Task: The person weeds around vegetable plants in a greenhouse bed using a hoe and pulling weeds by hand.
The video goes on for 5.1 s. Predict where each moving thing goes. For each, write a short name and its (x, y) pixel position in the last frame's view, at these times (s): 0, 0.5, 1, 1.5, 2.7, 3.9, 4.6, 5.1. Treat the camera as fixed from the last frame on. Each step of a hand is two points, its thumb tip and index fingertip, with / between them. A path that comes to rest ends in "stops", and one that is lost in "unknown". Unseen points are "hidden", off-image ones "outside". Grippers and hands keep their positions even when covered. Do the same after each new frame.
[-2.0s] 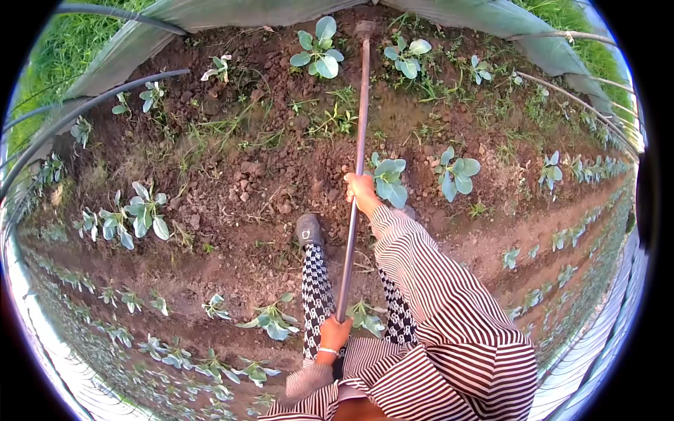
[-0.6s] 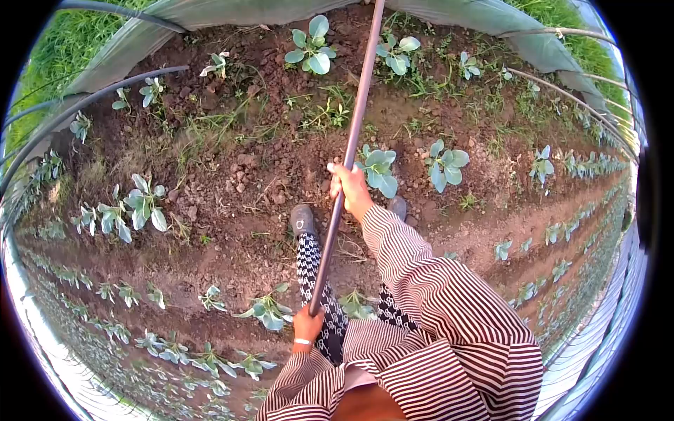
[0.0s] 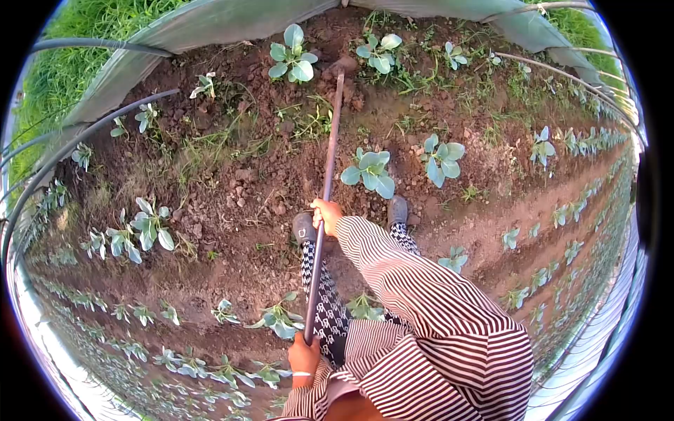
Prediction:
long-handled hoe: (327, 195) (342, 147) (344, 191) (395, 150) (430, 138) (426, 139) (425, 156) (420, 147)
left hand: (320, 339)/(308, 340) (350, 286)/(338, 289) (336, 328)/(326, 329) (341, 303)/(328, 311) (416, 264)/(405, 271) (412, 263)/(401, 268) (417, 285)/(406, 292) (356, 288)/(345, 292)
right hand: (314, 203)/(317, 208) (330, 158)/(335, 161) (331, 202)/(335, 204) (375, 173)/(379, 179) (419, 152)/(421, 152) (415, 147)/(417, 150) (413, 169)/(415, 170) (399, 164)/(405, 165)

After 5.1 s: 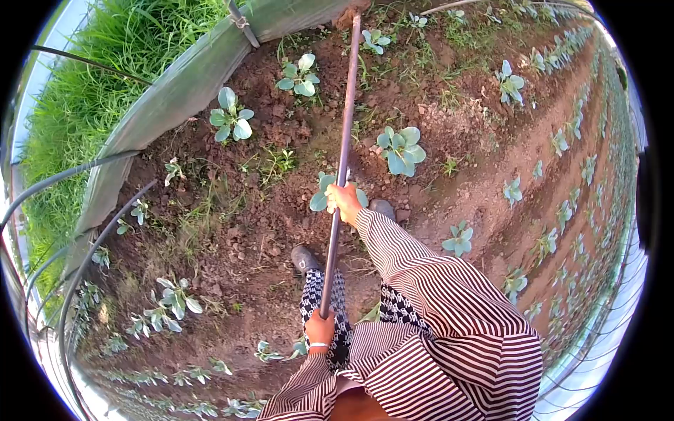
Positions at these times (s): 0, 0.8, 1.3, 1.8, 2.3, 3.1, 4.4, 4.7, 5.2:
long-handled hoe: (343, 163) (384, 171) (519, 151) (563, 130) (583, 96) (595, 98) (594, 102) (596, 104) (586, 96)
left hand: (332, 308)/(325, 313) (322, 316)/(310, 316) (493, 205)/(491, 212) (556, 142)/(557, 153) (585, 84)/(589, 93) (598, 83)/(598, 87) (601, 82)/(601, 89) (603, 80)/(605, 90) (592, 86)/(593, 93)
right hand: (326, 189)/(333, 187) (360, 189)/(360, 197) (497, 246)/(494, 248) (544, 250)/(543, 253) (579, 121)/(577, 126) unknown

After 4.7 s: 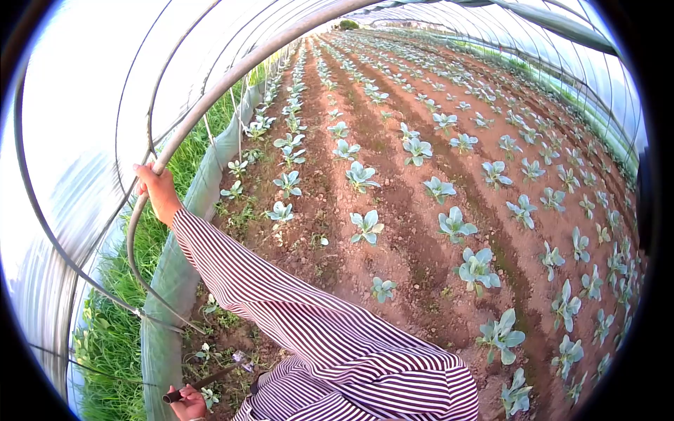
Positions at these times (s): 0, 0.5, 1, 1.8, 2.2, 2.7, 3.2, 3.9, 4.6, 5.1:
long-handled hoe: (209, 380) (204, 389) (203, 372) (267, 394) (234, 390) (242, 384) (246, 382) (236, 383) (238, 382) (242, 387)
curved gray hoop pole: (269, 49) (288, 72) (172, 235) stops
left hand: (169, 386)/(176, 395) (178, 414)/(185, 417) (192, 409)/(197, 404) outside (317, 395)/(326, 401) (317, 386)/(326, 391) (324, 385)/(332, 390) (319, 395)/(325, 401) (304, 392)/(312, 397) (327, 409)/(330, 415)
right hand: (136, 167)/(146, 179) (142, 167)/(148, 177) (186, 319)/(189, 322) (285, 403)/(288, 400) (246, 401)/(247, 397) (259, 393)/(259, 389) (268, 391)/(268, 387) (254, 395)/(255, 393) (256, 391)/(257, 389) (261, 402)/(263, 400)

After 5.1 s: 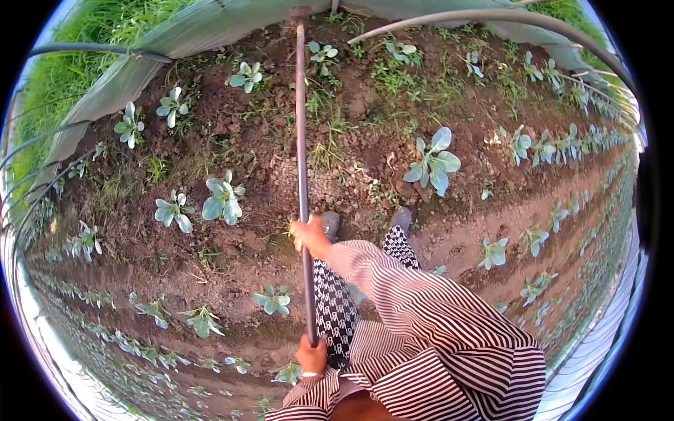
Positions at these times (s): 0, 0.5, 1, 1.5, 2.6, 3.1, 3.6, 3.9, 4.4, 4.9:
long-handled hoe: (302, 179) (372, 167) (353, 179) (346, 185) (438, 153) (445, 147) (446, 133) (452, 161) (472, 159) (484, 185)
left hand: (323, 339)/(314, 342) (320, 312)/(309, 315) (325, 317)/(315, 320) (330, 322)/(319, 326) (425, 262)/(411, 267) (436, 256)/(424, 258) (429, 240)/(419, 241) (434, 279)/(423, 281) (470, 265)/(461, 265) (452, 273)/(445, 265)
right hand: (292, 227)/(297, 228) (343, 199)/(348, 208) (332, 204)/(340, 209) (326, 211)/(330, 215) (421, 161)/(424, 165) (433, 162)/(432, 165) (434, 145)/(437, 149) (439, 182)/(441, 183) (460, 164)/(462, 167) (471, 182)/(472, 186)

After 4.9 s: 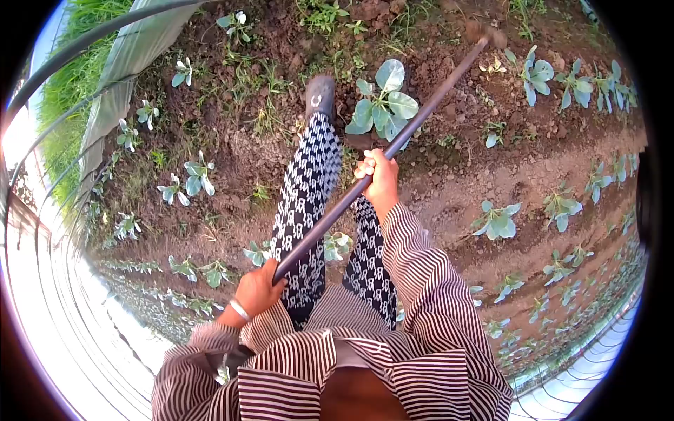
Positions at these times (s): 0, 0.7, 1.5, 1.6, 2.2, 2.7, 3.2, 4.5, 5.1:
long-handled hoe: (388, 156) (400, 91) (423, 36) (426, 49) (423, 46) (423, 57) (415, 54) stops
left hand: (288, 283)/(276, 273) (394, 104)/(391, 101) (390, 82)/(388, 84) (391, 91)/(389, 92) (388, 83)/(387, 87) (390, 91)/(391, 89) (387, 85)/(391, 82) stops
right hand: (368, 152)/(374, 157) (361, 9)/(362, 13) (337, 3)/outside outside outside (318, 1)/outside outside outside outside

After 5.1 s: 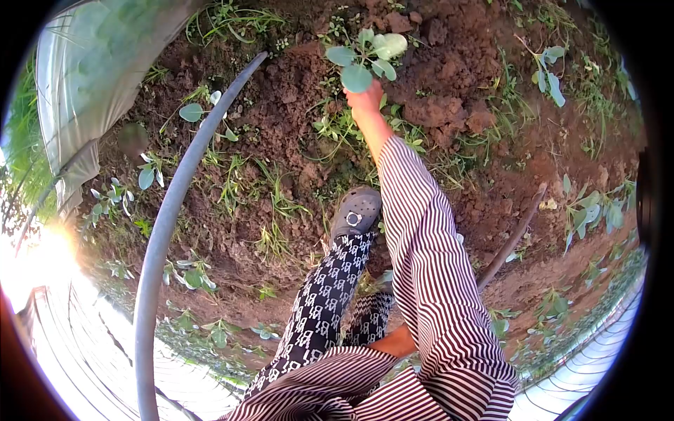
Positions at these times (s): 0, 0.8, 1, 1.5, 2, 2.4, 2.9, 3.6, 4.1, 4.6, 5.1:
long-handled hoe: (490, 274) (468, 310) (473, 330) (499, 344) (520, 409) (526, 397) hidden (606, 292) (586, 302) (597, 285) (633, 262)
left hand: (443, 340)/(447, 320) (459, 335)/(459, 312) (448, 368)/(448, 348) outside outside outside unknown
right hand: (350, 68)/(350, 74) (484, 241)/(482, 244) (489, 363)/(480, 367) (511, 393)/(512, 387) (538, 384)/(539, 380) (553, 387)/(547, 383) unknown

